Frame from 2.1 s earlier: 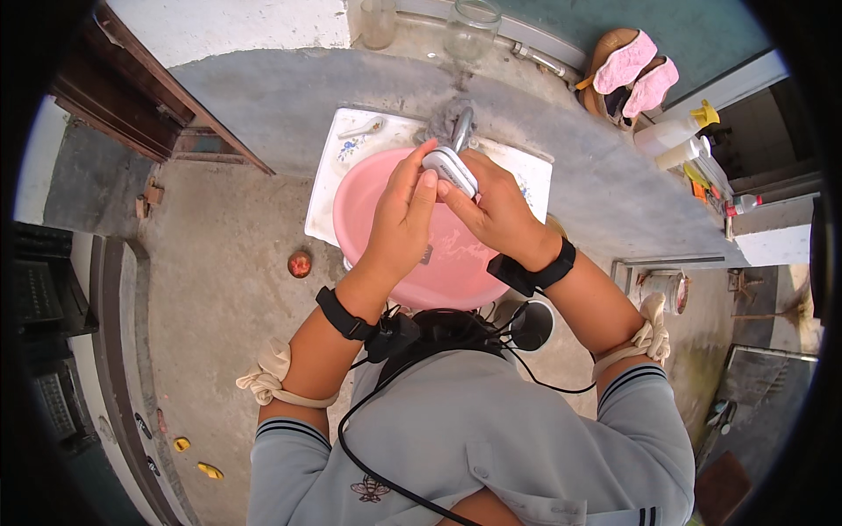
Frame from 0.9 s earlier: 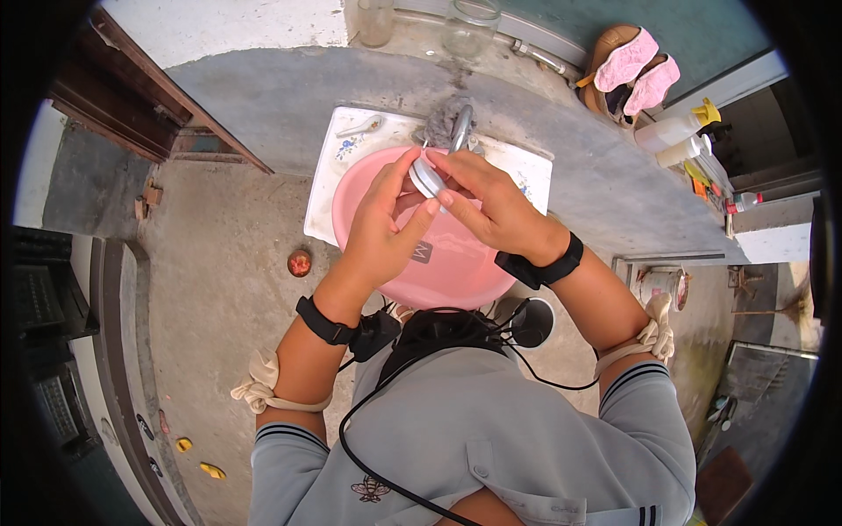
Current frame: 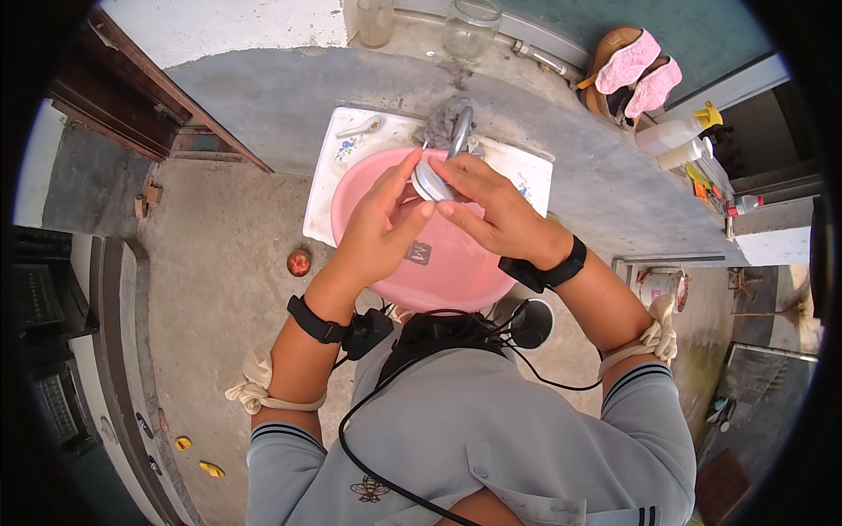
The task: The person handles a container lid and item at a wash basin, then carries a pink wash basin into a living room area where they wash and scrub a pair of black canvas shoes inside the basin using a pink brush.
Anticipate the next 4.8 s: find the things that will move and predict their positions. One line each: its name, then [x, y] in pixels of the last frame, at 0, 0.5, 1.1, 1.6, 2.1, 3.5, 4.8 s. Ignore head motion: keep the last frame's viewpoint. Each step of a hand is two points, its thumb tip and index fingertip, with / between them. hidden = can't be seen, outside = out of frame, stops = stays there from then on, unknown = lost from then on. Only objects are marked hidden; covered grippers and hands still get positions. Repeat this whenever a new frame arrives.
small silver hinged case: [432, 183] [433, 188] [433, 188] [430, 185] [431, 182] [437, 175] [430, 57]
left hand: [430, 211]/[424, 157] [441, 212]/[428, 165] [435, 212]/[425, 163] [432, 200]/[421, 154] [425, 193]/[419, 153] [417, 180]/[424, 145] [327, 209]/[325, 196]
right hand: [446, 213]/[435, 166] [445, 217]/[432, 165] [449, 217]/[436, 166] [442, 218]/[431, 165] [438, 212]/[431, 158] [436, 209]/[435, 152] [452, 61]/[443, 64]

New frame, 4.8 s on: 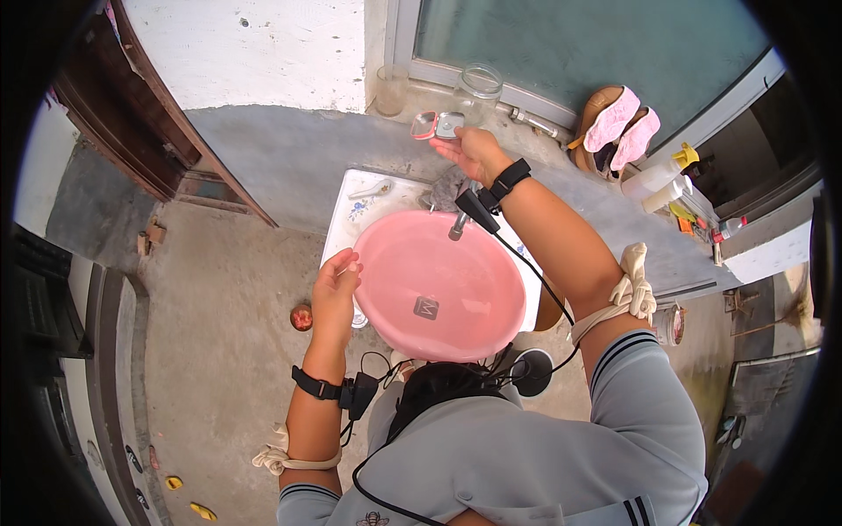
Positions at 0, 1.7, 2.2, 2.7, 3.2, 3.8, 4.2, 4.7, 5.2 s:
small silver hinged case: [438, 126] [523, 140] [523, 140] [523, 140] [523, 140] hidden hidden hidden hidden
pink plastic wash basin: [438, 285] [435, 287] [433, 300] [388, 352] [237, 463] [126, 477] [86, 460] hidden hidden
left hand: [349, 267]/[346, 254] [373, 297]/[364, 286] [366, 334]/[357, 305] [351, 431]/[325, 403] [263, 517]/[240, 503] [160, 521]/[153, 515] [109, 498]/[107, 497] unknown
right hand: [458, 130]/[449, 132] [519, 290]/[510, 303] [502, 320]/[494, 310] [482, 340]/[465, 324] [301, 408]/[282, 388] [122, 429]/[121, 423] [75, 416]/[76, 415] unknown

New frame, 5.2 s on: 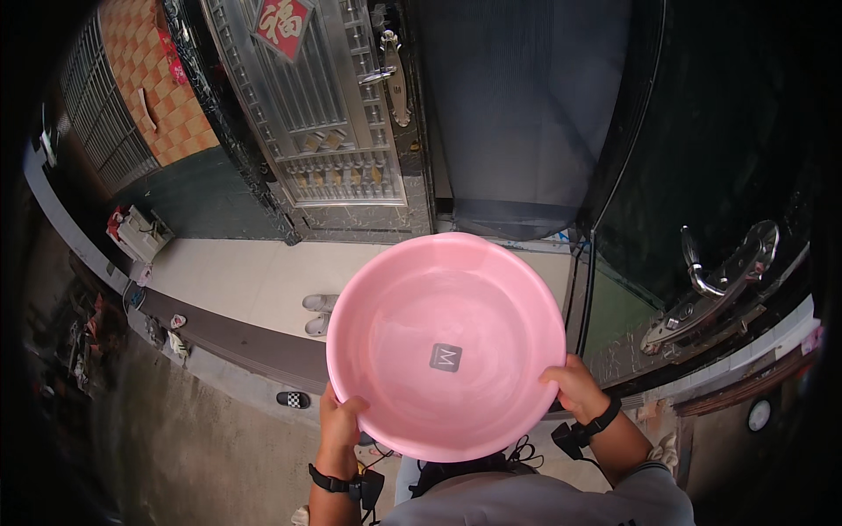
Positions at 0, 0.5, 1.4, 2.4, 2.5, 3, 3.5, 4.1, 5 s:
pink plastic wash basin: [446, 346] [447, 189] [492, 75] [479, 58] [479, 55] [477, 43] [482, 36] [478, 27] [438, 24]
left hand: [363, 403]/[357, 371] [360, 215]/[363, 200] [439, 85]/[439, 83] [449, 61]/[445, 60] [452, 57]/[448, 57] [452, 42]/[451, 43] [460, 34]/[462, 35] [462, 27]/[461, 28] [429, 26]/[425, 27]
right hand: [541, 377]/[532, 356] [549, 239]/[542, 235] [551, 89]/[546, 91] [521, 66]/[518, 68] [520, 64]/[517, 65] [508, 49]/[509, 49] [507, 42]/[507, 43] [499, 29]/[500, 32] [457, 22]/[455, 24]

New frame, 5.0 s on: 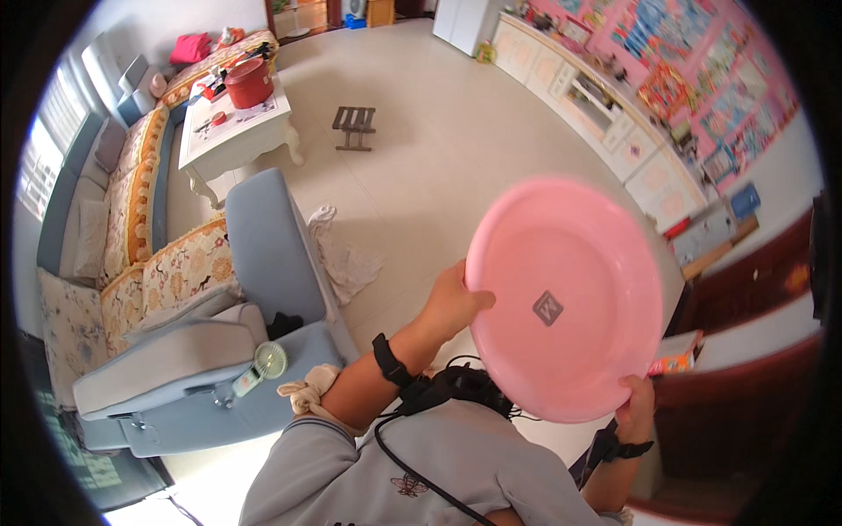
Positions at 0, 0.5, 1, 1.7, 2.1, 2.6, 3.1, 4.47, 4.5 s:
pink plastic wash basin: [564, 300] [496, 123] [417, 57] [341, 26] [305, 25] [262, 44] [242, 60] stops
left hand: [488, 299]/[493, 264] [441, 141]/[435, 128] [381, 74]/[372, 73] [318, 42]/[312, 44] [287, 38]/[281, 42] [251, 58]/[244, 62] [243, 77]/[234, 84] [233, 69]/[225, 76] [233, 69]/[226, 76]
right hand: [626, 377]/[624, 352] [577, 171]/[567, 163] [484, 72]/[473, 72] [392, 25]/[387, 28] [348, 18]/[343, 22] [295, 35]/[291, 38] [266, 50]/[262, 55] [252, 51]/[250, 49] [251, 48]/[249, 47]

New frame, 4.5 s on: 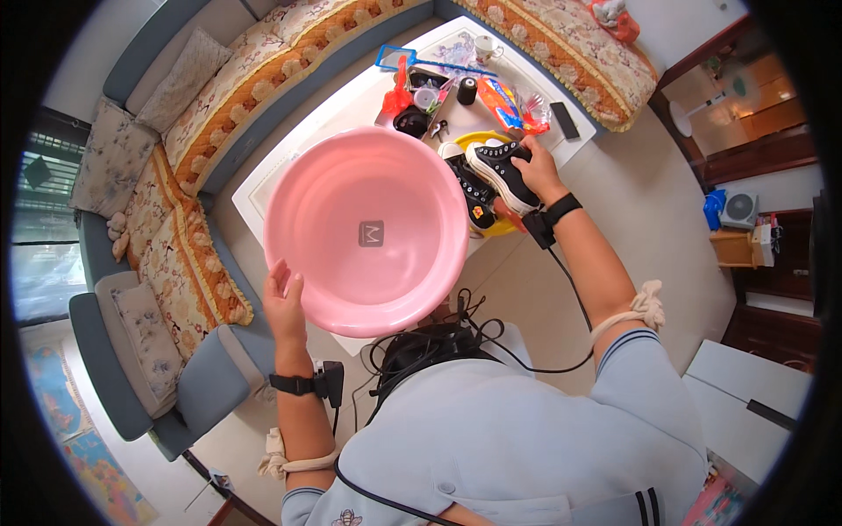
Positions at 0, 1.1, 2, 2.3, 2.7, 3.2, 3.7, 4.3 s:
black high-top canvas shoe with orange patch: [471, 189] [380, 226] [369, 241] [377, 241] [361, 250] [360, 254] stops
left hand: [297, 275]/[284, 260] [357, 233]/[332, 236] [396, 258]/[386, 246] [373, 254]/[356, 240] [353, 250]/[336, 234] [352, 248]/[357, 259] [351, 251]/[353, 261] [347, 260]/[352, 266]
right hand: [513, 160]/[519, 147] [378, 252]/[377, 230] [394, 262]/[363, 233] [382, 247]/[374, 237] [456, 162]/[452, 163] [502, 222]/[495, 198] [503, 225]/[501, 220] [500, 214]/[500, 212]

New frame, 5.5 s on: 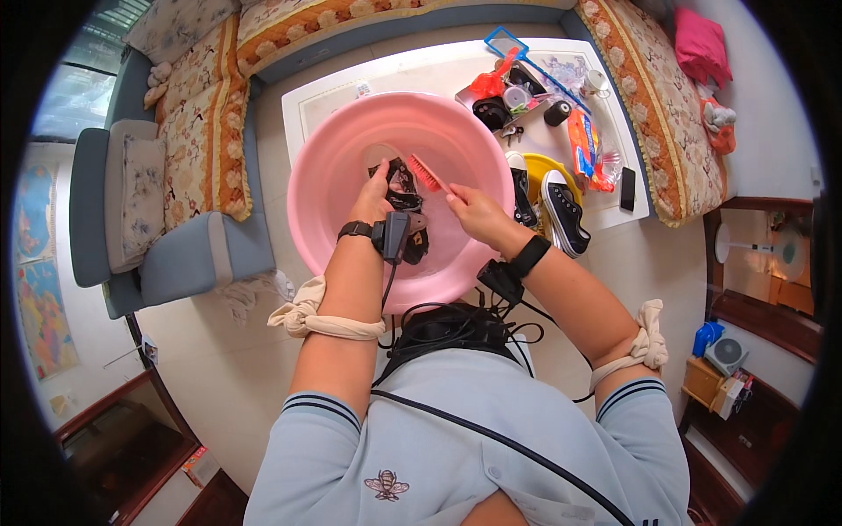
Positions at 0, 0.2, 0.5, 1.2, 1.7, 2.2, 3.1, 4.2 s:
black high-top canvas shoe with orange patch: [400, 204] [401, 202] [401, 203] [403, 208] [399, 195] [394, 221] [403, 236] [398, 237]
pink scrub brush: [429, 176] [436, 170] [437, 161] [424, 188] [431, 187] [450, 199] [455, 201] [462, 210]
left hand: [384, 163]/[398, 174] [391, 168]/[398, 173] [387, 166]/[400, 169] [377, 167]/[401, 170] [394, 164]/[410, 167] [445, 197]/[445, 193] [472, 224]/[467, 220] [463, 227]/[457, 225]
right hand: [447, 199]/[447, 186] [452, 189]/[449, 177] [460, 193]/[457, 171] [446, 232]/[434, 201] [458, 238]/[448, 207] [470, 256]/[459, 220] [479, 248]/[470, 217] [488, 260]/[477, 228]

